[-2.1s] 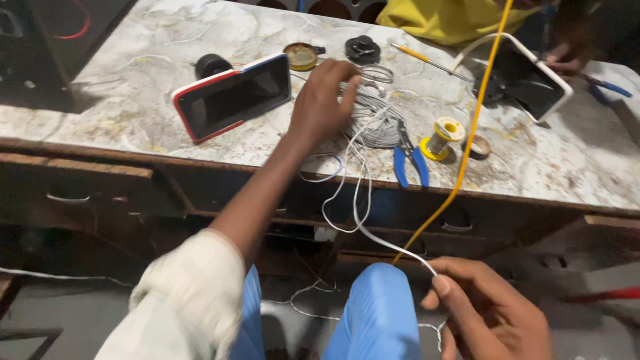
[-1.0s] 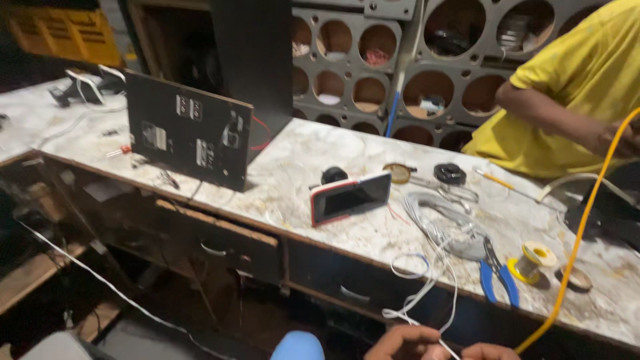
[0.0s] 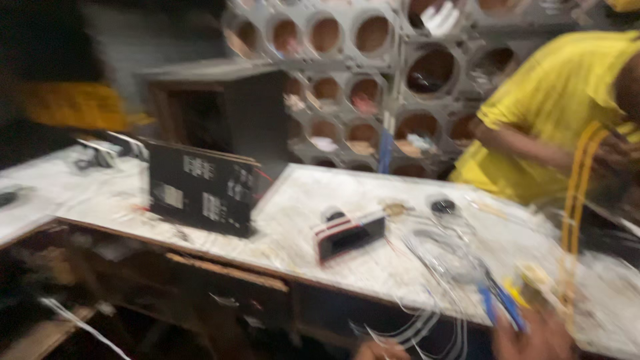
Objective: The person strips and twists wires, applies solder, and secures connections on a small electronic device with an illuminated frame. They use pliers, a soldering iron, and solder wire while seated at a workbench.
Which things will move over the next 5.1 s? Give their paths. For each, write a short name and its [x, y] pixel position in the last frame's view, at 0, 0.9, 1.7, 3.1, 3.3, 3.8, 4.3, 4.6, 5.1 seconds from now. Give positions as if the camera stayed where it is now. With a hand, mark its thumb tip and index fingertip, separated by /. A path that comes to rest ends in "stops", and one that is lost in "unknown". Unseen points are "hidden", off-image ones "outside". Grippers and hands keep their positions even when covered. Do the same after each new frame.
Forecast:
white wire: [415, 325] [413, 352] outside outside stops
blue-handled wire cutters: [498, 298] [507, 335] outside outside outside outside outside outside outside
left hand: [393, 341]/[394, 331] outside outside outside outside outside outside outside outside
right hand: [499, 301]/[524, 291] [502, 340]/[513, 334] outside outside outside outside outside stops

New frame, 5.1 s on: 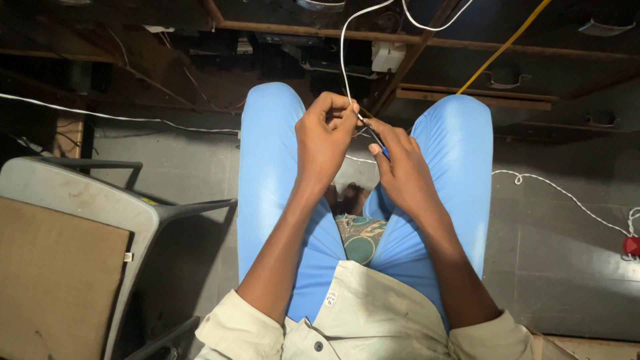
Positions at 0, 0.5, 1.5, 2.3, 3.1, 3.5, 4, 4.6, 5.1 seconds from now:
white wire: [343, 60] [343, 61] [361, 71] [355, 51] [347, 26] outside outside outside outside
blue-handled wire cutters: [377, 140] [376, 140] [404, 131] [402, 117] [415, 82] outside outside outside outside
left hand: [354, 105]/[355, 107] [356, 107]/[355, 108] [374, 119]/[374, 113] [380, 126]/[378, 118] [359, 82]/[353, 58] outside outside outside outside
right hand: [371, 148]/[370, 120] [370, 149]/[370, 123] [383, 129]/[381, 130] [387, 124]/[391, 119] [400, 92]/[407, 83] outside [466, 6]/outside [443, 16]/outside outside

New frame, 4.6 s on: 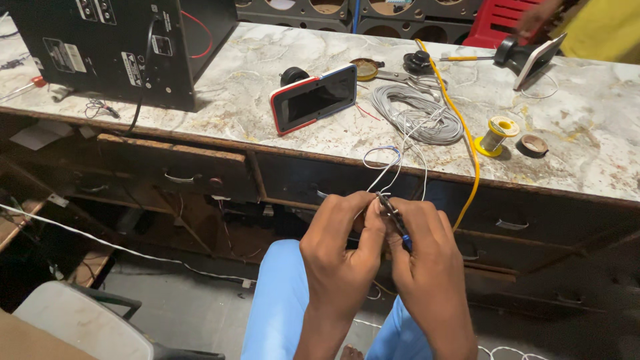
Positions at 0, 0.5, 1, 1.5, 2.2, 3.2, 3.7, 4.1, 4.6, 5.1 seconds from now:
white wire: [380, 180] [361, 193] [375, 182] [368, 186] [378, 184] [390, 214] [400, 207] [391, 187] [393, 194] [391, 197]
blue-handled wire cutters: [397, 222] [408, 222] [437, 222] [407, 224] [413, 235] [596, 150] [573, 160] stops
left hand: [377, 207]/[371, 198] [378, 210]/[355, 220] [370, 205]/[368, 196] [383, 216]/[379, 203] [394, 226]/[376, 221] [352, 206]/[353, 197] [364, 203]/[369, 197] [374, 209]/[375, 207] [391, 225]/[390, 222] [397, 230]/[397, 226]
right hand: [390, 228]/[389, 205] [395, 218]/[390, 214] [423, 222]/[426, 182] [411, 241]/[398, 193] [413, 248]/[405, 220] [580, 160]/[604, 147] [504, 168]/[507, 155] [396, 221]/[400, 196] [419, 243]/[424, 249] [414, 244]/[419, 231]

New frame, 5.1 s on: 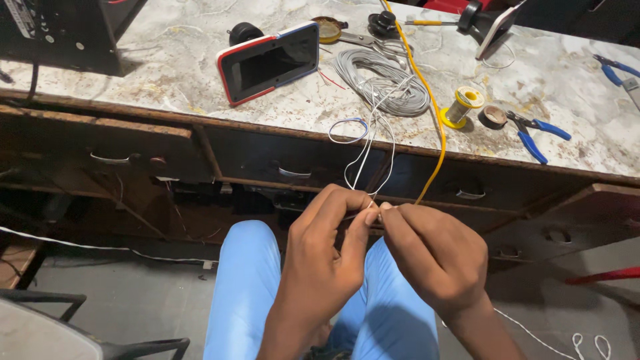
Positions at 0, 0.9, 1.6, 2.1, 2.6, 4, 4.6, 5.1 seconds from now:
white wire: [360, 175] [358, 176] [353, 172] [343, 180] [338, 179] [362, 163] [374, 155] [368, 185]
left hand: [367, 212]/[367, 208] [368, 215]/[369, 210] [375, 221]/[379, 203] [377, 233]/[389, 210] [376, 235]/[389, 211] [373, 214]/[372, 201] [358, 143]/[353, 146] [330, 40]/[313, 19]
right hand: [384, 225]/[389, 212] [403, 221]/[391, 240] [400, 224]/[406, 202] [411, 219]/[414, 248] [405, 228]/[405, 231] [409, 217]/[398, 226] [372, 180]/[367, 173] [409, 183]/[404, 172]

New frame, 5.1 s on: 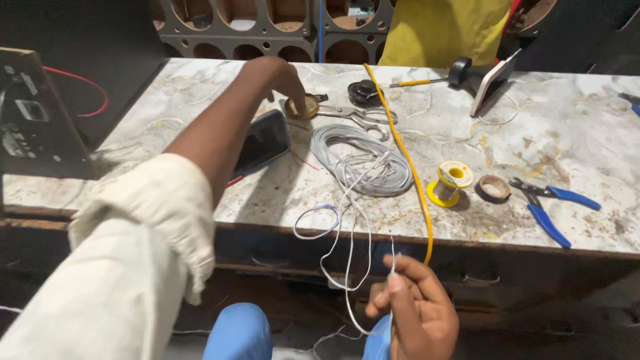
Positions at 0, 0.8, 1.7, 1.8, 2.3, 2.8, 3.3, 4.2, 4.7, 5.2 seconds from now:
white wire: [349, 280] [357, 278] [333, 294] [336, 292] [335, 293] [332, 293] [328, 290] [337, 292] [336, 290] [330, 295]
round yellow flux tin: [301, 106] [316, 238] outside outside outside outside outside outside outside outside
left hand: [309, 117]/[294, 97] [332, 273]/[310, 191] outside/[292, 309] outside/[292, 309] outside/[294, 312] outside/[289, 310] outside/[276, 294] outside/[274, 303] outside/[282, 308] outside/[276, 302]
right hand: [396, 278]/[391, 262] [391, 285]/[393, 271] [318, 339]/[324, 325] [314, 341]/[321, 325] [308, 342]/[314, 325] [313, 341]/[319, 326] [315, 337]/[319, 323] [312, 346]/[313, 330] [314, 343]/[315, 328] [319, 343]/[318, 329]

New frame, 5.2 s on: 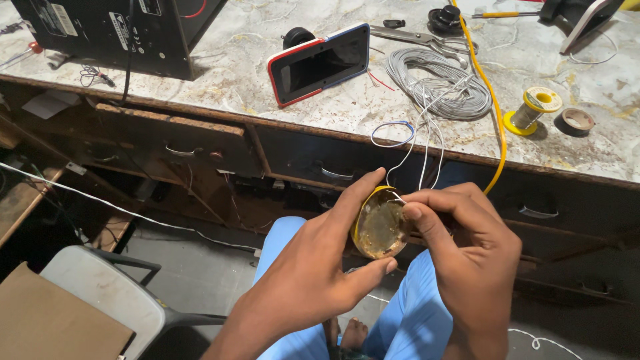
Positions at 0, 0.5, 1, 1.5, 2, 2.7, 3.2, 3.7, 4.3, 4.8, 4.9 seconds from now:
white wire: [424, 170] [427, 169] [426, 170] [429, 167] [438, 183] [419, 159] [421, 162] [411, 164] stops
round yellow flux tin: [381, 223] [378, 222] [376, 222] [376, 212] [390, 90] stops
left hand: [390, 270]/[376, 169] [392, 269]/[375, 166] [389, 269]/[373, 166] [391, 257]/[369, 163] [411, 107]/[366, 66] [437, 210]/[440, 197] [425, 204]/[428, 189] [435, 210]/[435, 196] [425, 204]/[424, 190] [415, 197]/[417, 191] [411, 197]/[413, 192]
right hand: [408, 208]/[408, 198] [401, 209]/[402, 191] [402, 212]/[402, 194] [422, 204]/[424, 191] [477, 187]/[478, 180] [448, 203]/[449, 196] [473, 204]/[461, 187] [472, 213]/[462, 203] [444, 206]/[464, 186] [450, 217]/[446, 189] [457, 215]/[446, 186]

